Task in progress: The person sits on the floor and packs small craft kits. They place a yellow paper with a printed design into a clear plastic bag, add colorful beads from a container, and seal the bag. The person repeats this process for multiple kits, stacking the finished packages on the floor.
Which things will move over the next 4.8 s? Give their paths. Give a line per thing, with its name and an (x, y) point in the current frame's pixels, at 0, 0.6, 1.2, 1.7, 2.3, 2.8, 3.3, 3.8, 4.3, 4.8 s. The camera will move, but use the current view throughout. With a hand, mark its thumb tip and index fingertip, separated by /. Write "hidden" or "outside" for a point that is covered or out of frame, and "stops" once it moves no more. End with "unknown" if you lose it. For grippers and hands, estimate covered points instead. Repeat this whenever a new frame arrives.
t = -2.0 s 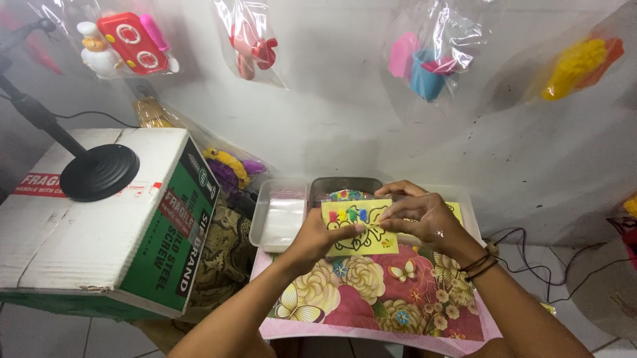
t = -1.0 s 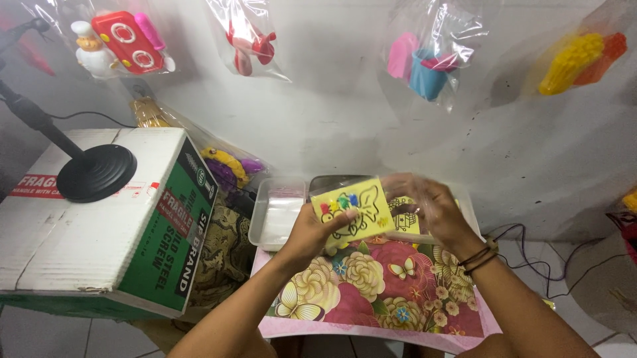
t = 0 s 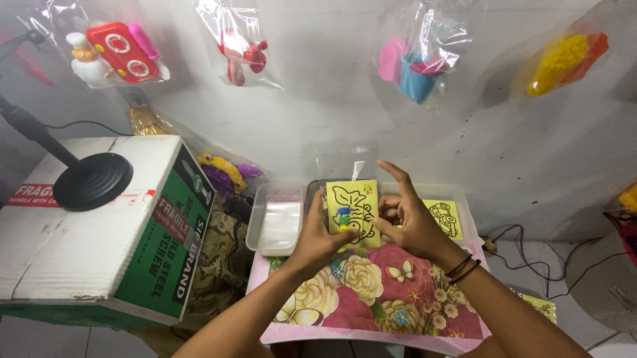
bagged yellow fish card with beads: (353, 212) (351, 215) (353, 216) (362, 223) (362, 226) (362, 228) (361, 227) (358, 222) (361, 234) (363, 242)
left hand: (361, 236)/(336, 185) (360, 238)/(338, 187) (366, 242)/(344, 188) (370, 244)/(348, 188) (341, 212)/(323, 190) (343, 215)/(325, 196) (342, 215)/(332, 200) (340, 209)/(335, 205) (337, 210)/(335, 210) (343, 224)/(342, 224)
right hand: (377, 221)/(384, 161) (371, 224)/(370, 167) (374, 220)/(377, 165) (388, 206)/(410, 148) (382, 211)/(391, 159) (385, 214)/(396, 157) (384, 212)/(382, 173) (383, 210)/(376, 197) (383, 205)/(375, 206) (386, 208)/(376, 200)

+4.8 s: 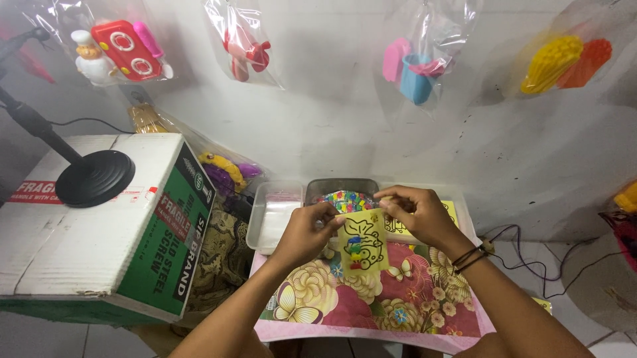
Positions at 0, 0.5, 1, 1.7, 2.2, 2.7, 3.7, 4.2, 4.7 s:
bagged yellow fish card with beads: (363, 240) (366, 253) (365, 256) (356, 247) (398, 223) (538, 228) outside outside outside
left hand: (343, 222)/(342, 222) (350, 235)/(350, 232) (347, 239)/(346, 238) (333, 222)/(332, 223) (339, 235)/(338, 230) (318, 260)/(320, 252) (294, 263)/(295, 256) (291, 253)/(289, 250) (287, 252)/(287, 254)
right hand: (386, 206)/(376, 198) (368, 228)/(363, 231) (373, 233)/(380, 241) (375, 239)/(371, 224) (407, 204)/(403, 197) (568, 216)/(564, 223) outside outside outside

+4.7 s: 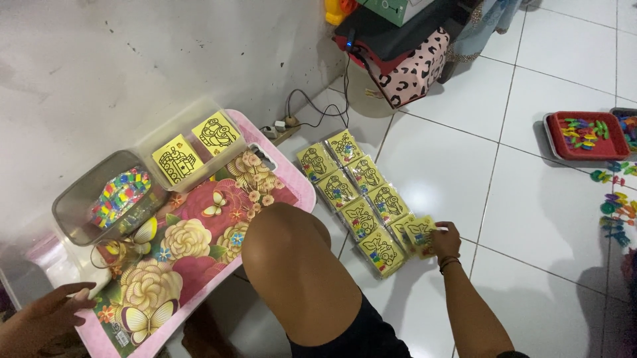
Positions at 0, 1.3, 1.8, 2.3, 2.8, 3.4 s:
bagged yellow fish card with beads: (422, 235) (404, 229) (412, 235) stops
left hand: (85, 290)/(96, 288) (81, 306)/(92, 290) (82, 294)/(93, 286) (82, 291)/(92, 287) (80, 293)/(88, 287) (77, 296)/(88, 290)
right hand: (435, 233)/(435, 227) (388, 225)/(402, 214) (374, 260)/(367, 238) (379, 257)/(367, 238) (374, 263)/(366, 238) (353, 228)/(354, 217)

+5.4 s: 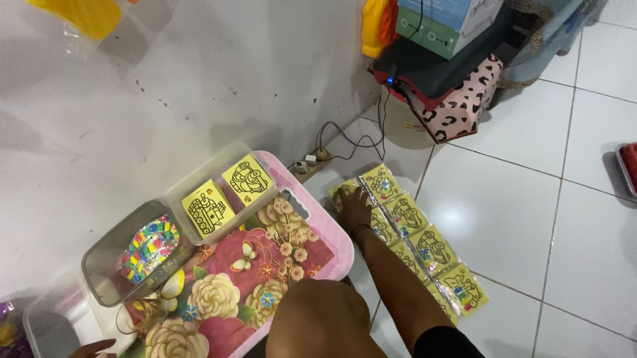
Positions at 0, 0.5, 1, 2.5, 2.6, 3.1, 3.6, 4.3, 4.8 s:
clear plastic bag: hidden hidden hidden hidden hidden hidden (66, 334) (71, 327) (45, 327)
right hand: (339, 208)/(341, 190) (343, 211)/(339, 192) (343, 201)/(345, 185) (210, 308)/(214, 293) (213, 304)/(213, 291) (206, 300)/(215, 292) (212, 296)/(221, 292) (208, 298)/(216, 295) (200, 304)/(212, 301)

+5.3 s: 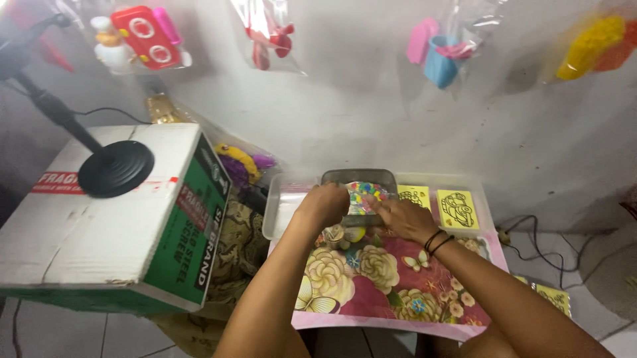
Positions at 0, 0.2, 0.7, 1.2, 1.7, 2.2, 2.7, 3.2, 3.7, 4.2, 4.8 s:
yellow card with tank drawing: (414, 198) (414, 198) (414, 198) (414, 198) (414, 198) (414, 198) (414, 198) (414, 198) (414, 200) (422, 198) (426, 192)
clear plastic bag: (354, 202) (369, 207) (367, 217) (366, 218) (372, 207) (372, 204) (377, 206) (379, 205) (380, 206) (376, 206) (365, 209)
left hand: (339, 211)/(342, 212) (353, 220)/(361, 223) (359, 209)/(355, 187) (359, 211)/(358, 212) (363, 211)/(360, 212) (373, 211)/(369, 213) (375, 210)/(374, 212) (375, 210)/(374, 214) (373, 211)/(373, 214) (374, 213)/(371, 216) (363, 214)/(361, 214)
right hand: (368, 201)/(379, 220) (377, 209)/(380, 211) (388, 206)/(385, 202) (386, 197)/(387, 195) (395, 190)/(386, 204) (427, 187)/(419, 190) (432, 220)/(435, 217) (423, 219)/(435, 210) (425, 215)/(428, 215) (436, 187)/(435, 183) (454, 176)/(447, 173)

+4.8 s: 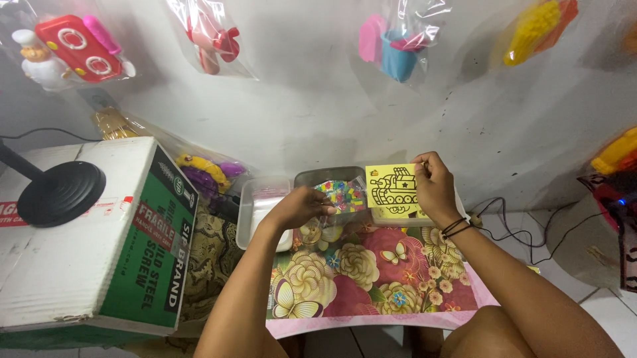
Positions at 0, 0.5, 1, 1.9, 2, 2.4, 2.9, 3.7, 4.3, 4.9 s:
yellow card with tank drawing: (394, 186) (383, 196) (377, 203) (371, 209) (370, 210) (365, 204) (366, 200) (347, 213) (331, 224) (288, 234)
clear plastic bag: (335, 209) (334, 206) (336, 212) (340, 216) (340, 218) (338, 214) (337, 213) (343, 216) (337, 222) (294, 233)
left hand: (334, 214)/(333, 214) (334, 211)/(335, 211) (340, 215)/(340, 215) (344, 216)/(342, 216) (346, 216)/(342, 218) (343, 213)/(335, 216) (339, 210)/(338, 212) (344, 212)/(344, 211) (341, 213)/(341, 212) (302, 224)/(301, 217)
right hand: (419, 168)/(412, 166) (402, 175)/(396, 174) (395, 178)/(388, 179) (387, 181)/(381, 181) (386, 181)/(380, 182) (393, 178)/(393, 170) (395, 181)/(391, 175) (374, 193)/(368, 193) (365, 201)/(356, 203) (375, 206)/(359, 194)

